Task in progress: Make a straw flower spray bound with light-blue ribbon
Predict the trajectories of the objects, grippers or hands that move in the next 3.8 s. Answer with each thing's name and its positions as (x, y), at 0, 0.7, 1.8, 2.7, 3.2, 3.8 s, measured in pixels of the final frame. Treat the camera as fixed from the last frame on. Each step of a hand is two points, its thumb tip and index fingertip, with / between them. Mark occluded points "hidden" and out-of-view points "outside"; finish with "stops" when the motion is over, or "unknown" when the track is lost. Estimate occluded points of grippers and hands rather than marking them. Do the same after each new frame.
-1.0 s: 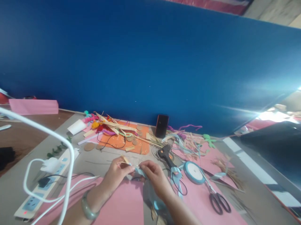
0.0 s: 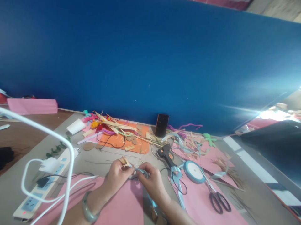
small straw flower: (125, 162) (126, 162) (127, 161) (131, 153) (133, 155) (134, 157)
long light-blue ribbon: (152, 199) (141, 176) (140, 176) (139, 169) (151, 178) (167, 193)
right hand: (139, 172)/(139, 175) (137, 173)/(136, 175) (139, 173)/(136, 173) (140, 169)/(141, 176) (162, 183)/(160, 184) (205, 197)/(201, 206)

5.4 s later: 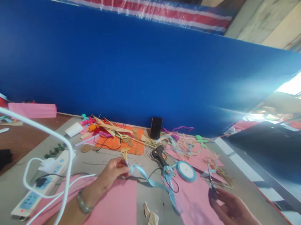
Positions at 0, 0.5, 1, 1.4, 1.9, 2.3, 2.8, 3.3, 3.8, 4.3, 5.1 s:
small straw flower: (125, 156) (122, 161) (122, 163) (123, 165) (124, 166) (123, 165) (123, 164) (123, 164) (123, 166) stops
long light-blue ribbon: (153, 183) (153, 183) (152, 181) (152, 181) (151, 182) (151, 182) (151, 181) (149, 181) (145, 178) stops
black-handled scissors: (212, 186) (183, 193) (149, 202) (147, 201) (144, 199) (144, 197) (143, 197) (142, 197) (143, 195) stops
left hand: (131, 168)/(127, 168) (129, 167)/(126, 166) (129, 168)/(127, 169) (130, 173)/(128, 173) (130, 175)/(126, 175) (129, 173)/(129, 172) (130, 171)/(129, 172) (131, 172)/(128, 173) (133, 176)/(130, 177) stops

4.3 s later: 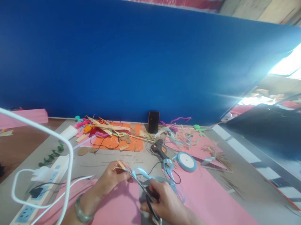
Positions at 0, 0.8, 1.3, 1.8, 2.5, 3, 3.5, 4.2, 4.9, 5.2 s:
small straw flower: (121, 166) (122, 166) (122, 167) (122, 167) (122, 167) (119, 164) (118, 160) (120, 161) (124, 157) (124, 158)
long light-blue ribbon: (145, 174) (144, 176) (144, 175) (144, 175) (144, 175) (145, 183) (145, 181) (131, 172) (168, 181) (170, 181)
black-handled scissors: (145, 191) (144, 190) (143, 190) (143, 190) (143, 188) (149, 169) (146, 165) (141, 159) stops
left hand: (133, 174)/(131, 175) (133, 175)/(130, 175) (133, 178)/(129, 177) (133, 178)/(129, 176) (133, 177)/(129, 176) (130, 171)/(126, 172) (128, 164)/(126, 166) (129, 166)/(127, 170) (133, 168)/(131, 171) (132, 169)/(130, 176)
right hand: (142, 207)/(154, 198) (142, 209)/(151, 195) (140, 210)/(152, 196) (139, 209)/(149, 194) (141, 195)/(150, 192) (157, 175)/(156, 169) unknown

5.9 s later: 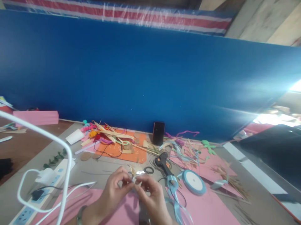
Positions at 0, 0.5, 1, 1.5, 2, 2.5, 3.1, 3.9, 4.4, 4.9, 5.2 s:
small straw flower: (133, 174) (139, 184) (140, 178) (137, 182) (134, 187) (137, 187) (135, 187) (136, 184) (135, 182) (129, 192) (129, 193)
left hand: (133, 182)/(129, 188) (134, 188)/(134, 193) (135, 189)/(129, 192) (138, 193)/(134, 189) (129, 180)/(128, 179) (130, 177)/(128, 186) (130, 178)/(131, 181) (133, 181)/(129, 190) (130, 175)/(131, 185) (131, 181)/(128, 185) (130, 175)/(131, 180)
right hand: (135, 184)/(136, 181) (135, 187)/(137, 193) (134, 187)/(137, 195) (133, 190)/(135, 198) (142, 187)/(136, 189) (144, 187)/(136, 186) (142, 188)/(136, 189) (142, 186)/(137, 189) (140, 186)/(139, 192) (137, 190)/(132, 194) (137, 190)/(132, 193)

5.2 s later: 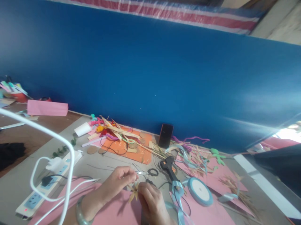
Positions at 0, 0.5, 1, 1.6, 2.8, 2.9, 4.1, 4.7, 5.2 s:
small straw flower: (134, 193) (133, 195) (139, 180) (138, 175) (136, 172) stops
long light-blue ribbon: (180, 211) (180, 212) (183, 218) (143, 196) (163, 211) stops
short straw sprig with blue ribbon: (229, 196) (229, 196) (229, 196) (229, 196) (228, 198) (229, 198) (233, 196) (235, 198) hidden
left hand: (137, 176)/(137, 180) (140, 185)/(135, 189) (142, 189)/(140, 187) (139, 185)/(135, 189) (137, 181)/(134, 186) stops
right hand: (142, 192)/(137, 194) (141, 193)/(136, 197) (139, 188)/(140, 196) (142, 205)/(144, 199) (231, 204)/(236, 218) (231, 204)/(235, 217) (241, 206)/(235, 207) (238, 208)/(232, 208) (232, 206)/(232, 203)

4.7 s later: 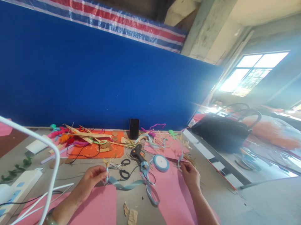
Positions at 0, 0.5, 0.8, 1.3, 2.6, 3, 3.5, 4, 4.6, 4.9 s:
small straw flower: (107, 165) (107, 165) (107, 165) (108, 164) (104, 162) (100, 163) (104, 167) (107, 162) (110, 156) (111, 156)
long light-blue ribbon: (131, 186) (131, 186) (131, 186) (132, 186) (129, 187) (123, 191) (116, 191) (113, 184) (109, 177) (110, 177)
straw flower spray with blue stem: (158, 142) (158, 142) (159, 143) (162, 137) (136, 119) (119, 131) (116, 136) (112, 138) (110, 141) (110, 141)
left hand: (109, 171)/(107, 177) (108, 171)/(107, 177) (108, 171)/(107, 176) (109, 172)/(107, 176) (107, 168)/(104, 175) (102, 169)/(102, 173) (106, 175)/(106, 178) unknown
right hand: (181, 163)/(180, 165) (179, 163)/(180, 162) (165, 151)/(167, 155) (165, 145)/(165, 147) (132, 141)/(134, 143) (117, 154)/(119, 157) (114, 157)/(116, 162) (114, 161)/(117, 165) (115, 162)/(116, 162) (113, 163)/(115, 166)

